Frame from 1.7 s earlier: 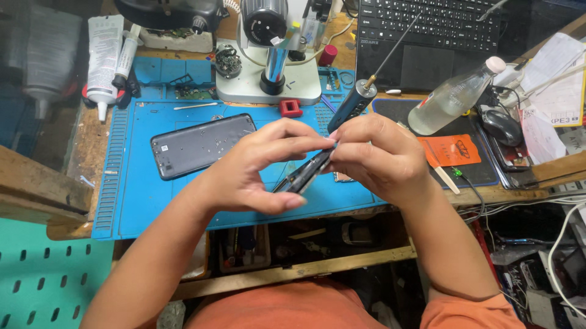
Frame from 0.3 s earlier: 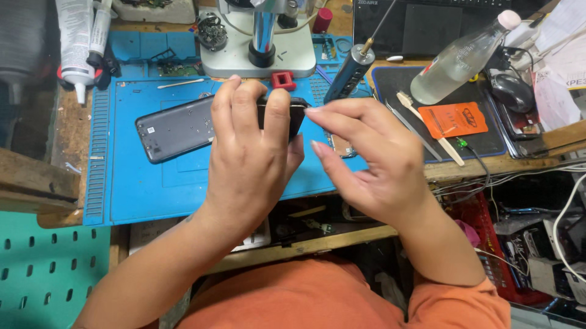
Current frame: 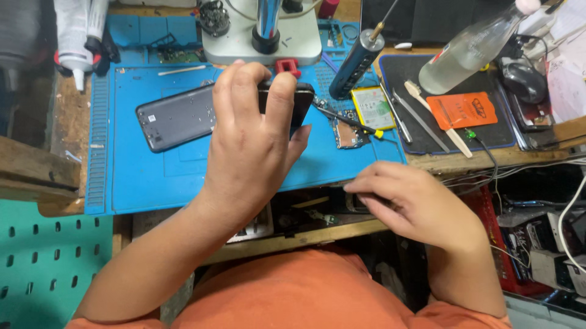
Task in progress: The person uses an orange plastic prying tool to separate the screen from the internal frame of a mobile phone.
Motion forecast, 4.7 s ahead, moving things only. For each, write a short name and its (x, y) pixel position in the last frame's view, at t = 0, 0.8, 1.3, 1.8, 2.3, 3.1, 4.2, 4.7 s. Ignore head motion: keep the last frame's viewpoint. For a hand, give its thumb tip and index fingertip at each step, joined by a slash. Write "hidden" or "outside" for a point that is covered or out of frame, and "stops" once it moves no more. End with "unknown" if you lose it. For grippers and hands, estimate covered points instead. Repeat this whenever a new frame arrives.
orange plastic prying card: (462, 111) (462, 111) (462, 111) (462, 111) (458, 106) (528, 85) (342, 118) (330, 128)
phone internal frame: (286, 103) (284, 103) (287, 104) (287, 108) (282, 105) (284, 122) (292, 113) (287, 115)
phone screen panel: (289, 109) (288, 108) (290, 109) (292, 115) (287, 111) (287, 129) (295, 118) (290, 120)
left hand: (302, 129)/(289, 77) (303, 119)/(284, 82) (305, 123)/(287, 84) (312, 131)/(291, 79) (301, 120)/(284, 72) (299, 140)/(284, 89) (299, 140)/(292, 79) (286, 141)/(311, 82)
right hand: (369, 204)/(354, 190) (319, 251)/(320, 228) (317, 257)/(318, 232) (472, 136)/(471, 113) (458, 135)/(436, 101) (498, 102)/(511, 102) (320, 122)/(321, 106) (323, 132)/(323, 130)

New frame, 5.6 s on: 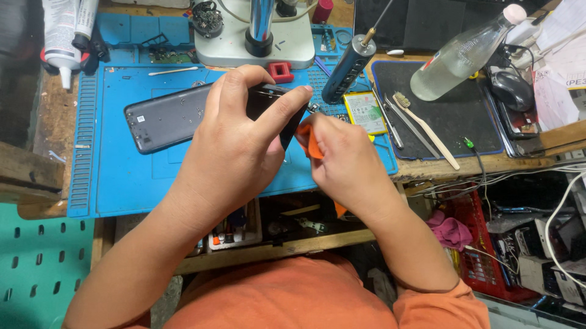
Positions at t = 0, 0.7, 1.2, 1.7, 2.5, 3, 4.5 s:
orange plastic prying card: (312, 144) (355, 129) (336, 112) (333, 107) (310, 96) (322, 94) (318, 120)
phone internal frame: (278, 112) (285, 119) (283, 119) (284, 118) (266, 120) (278, 122) (278, 123)
phone screen panel: (281, 118) (288, 125) (286, 124) (286, 123) (269, 126) (280, 127) (280, 128)
left hand: (268, 135)/(303, 92) (300, 145)/(299, 89) (301, 140)/(293, 87) (298, 137)/(285, 80) (261, 92)/(253, 81) (275, 82)/(263, 73) (297, 108)/(289, 105)
right hand: (314, 154)/(309, 145) (350, 115)/(353, 105) (332, 92)/(337, 82) (331, 87)/(333, 71) (276, 93)/(285, 65) (320, 127)/(315, 118) (308, 133)/(312, 132)

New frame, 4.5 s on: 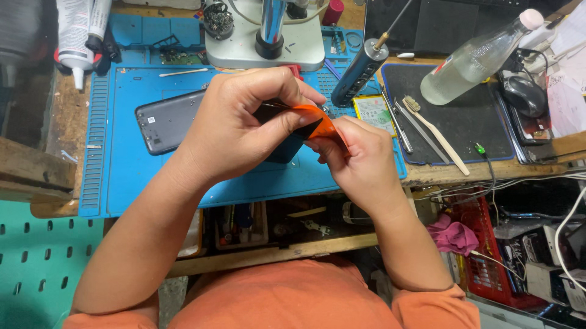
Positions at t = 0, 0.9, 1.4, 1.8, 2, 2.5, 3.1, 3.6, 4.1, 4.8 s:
orange plastic prying card: (323, 126) (327, 129) (324, 130) (324, 135) (322, 137) (327, 137) (317, 143) (312, 148) (315, 144) (310, 161)
left hand: (302, 115)/(295, 111) (306, 114)/(303, 106) (308, 115)/(313, 103) (312, 115)/(318, 101) (313, 115)/(317, 102) stops
right hand: (313, 139)/(317, 138) (307, 149)/(311, 132) (308, 148)/(311, 138) (307, 149)/(307, 139) (305, 149)/(308, 141) (303, 154)/(306, 141) (299, 149)/(305, 139) (302, 155)/(304, 146) (300, 151)/(303, 144) (299, 166)/(299, 158)

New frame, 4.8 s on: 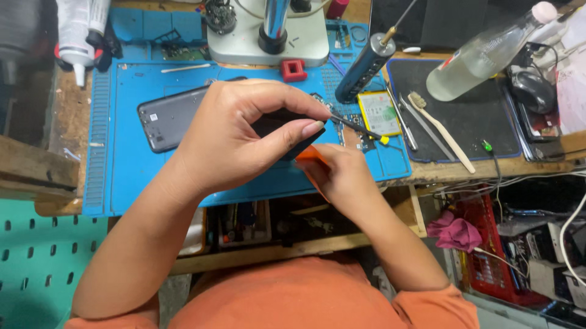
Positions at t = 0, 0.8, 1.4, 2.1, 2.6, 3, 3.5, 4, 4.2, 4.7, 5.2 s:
orange plastic prying card: (312, 164) (534, 128) (485, 135) stops
phone internal frame: (287, 131) (285, 131) (290, 125) (282, 142) (268, 142) (263, 141) (257, 148) (268, 153) (265, 155) (259, 154) (265, 154)
phone screen panel: (289, 136) (286, 137) (297, 130) (293, 141) (297, 149) (302, 151) (309, 157) (305, 160) stops
left hand: (312, 127)/(320, 110) (300, 118)/(315, 83) (295, 152)/(298, 87) (282, 190)/(284, 100) (268, 189)/(270, 103) (264, 188)/(263, 100) (262, 197)/(263, 100) (268, 203)/(272, 119) (271, 205)/(273, 125) (267, 205)/(273, 127) (270, 205)/(274, 130)
right hand: (302, 169)/(301, 161) (514, 114)/(558, 94) (272, 177)/(304, 101) (275, 192)/(278, 124) (282, 197)/(290, 115) (285, 196)/(294, 115) (286, 203)/(304, 124) (286, 207)/(297, 135) (281, 205)/(297, 135) (282, 205)/(290, 140) (281, 207)/(291, 137)

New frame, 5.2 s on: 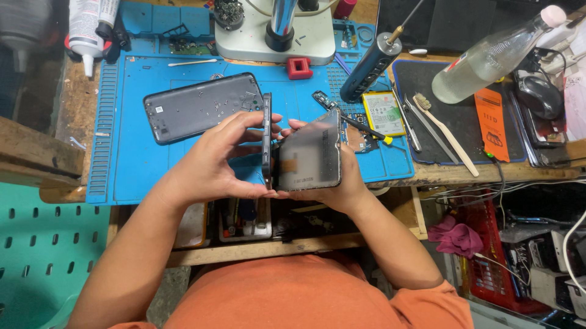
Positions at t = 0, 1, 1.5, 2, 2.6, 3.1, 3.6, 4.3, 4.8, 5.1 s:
phone internal frame: (267, 142) (267, 139) (262, 135) (267, 135) (272, 128) (272, 128) (266, 132) (256, 128) stops
phone screen panel: (309, 154) (311, 163) (309, 147) (302, 145) (304, 133) (306, 131) (308, 123) (335, 141) (334, 157) (334, 163)
left hand: (271, 194)/(278, 117) (269, 196)/(276, 117) (267, 194)/(278, 112) (274, 204)/(278, 113) (274, 201)/(273, 105) (274, 199)/(269, 108) (277, 201)/(286, 110) (275, 201)/(271, 110) (274, 201)/(269, 98) (272, 201)/(268, 97)
right hand: (282, 197)/(294, 126) (283, 201)/(296, 128) (282, 197)/(298, 124) (283, 197)/(296, 118) (283, 191)/(299, 110) (283, 188)/(299, 109) (285, 184)/(291, 113) (296, 195)/(309, 113) (291, 203)/(313, 118) (293, 204)/(312, 121)

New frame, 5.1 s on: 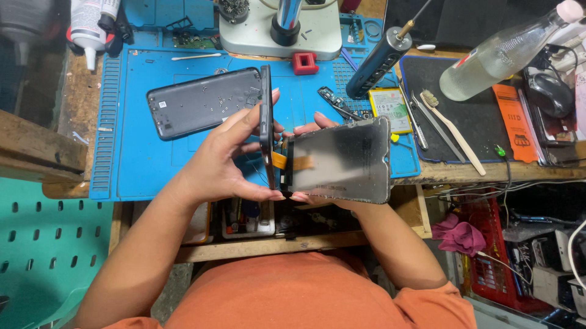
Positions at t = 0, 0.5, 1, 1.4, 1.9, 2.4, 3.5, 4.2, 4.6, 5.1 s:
phone internal frame: (266, 126) (265, 127) (278, 131) (283, 132) (304, 131) (327, 141) (347, 146) (345, 150) (344, 155) (349, 152)
phone screen panel: (340, 162) (348, 149) (353, 149) (350, 144) (354, 127) (351, 145) (356, 153) (354, 156) hidden hidden
left hand: (277, 200)/(274, 94) (276, 199)/(273, 93) (274, 198)/(275, 101) (275, 199)/(277, 99) (286, 190)/(281, 105) (297, 209)/(293, 137) (330, 147)/(347, 134) (330, 151)/(334, 152) (323, 149)/(337, 153) (313, 156)/(327, 159)
right hand: (298, 203)/(318, 119) (299, 197)/(325, 109) (303, 196)/(332, 106) (303, 195)/(329, 105) (300, 188)/(310, 117) (307, 192)/(320, 124) (325, 202)/(317, 135) (318, 207)/(307, 162) (323, 215)/(307, 146) (331, 212)/(305, 158)

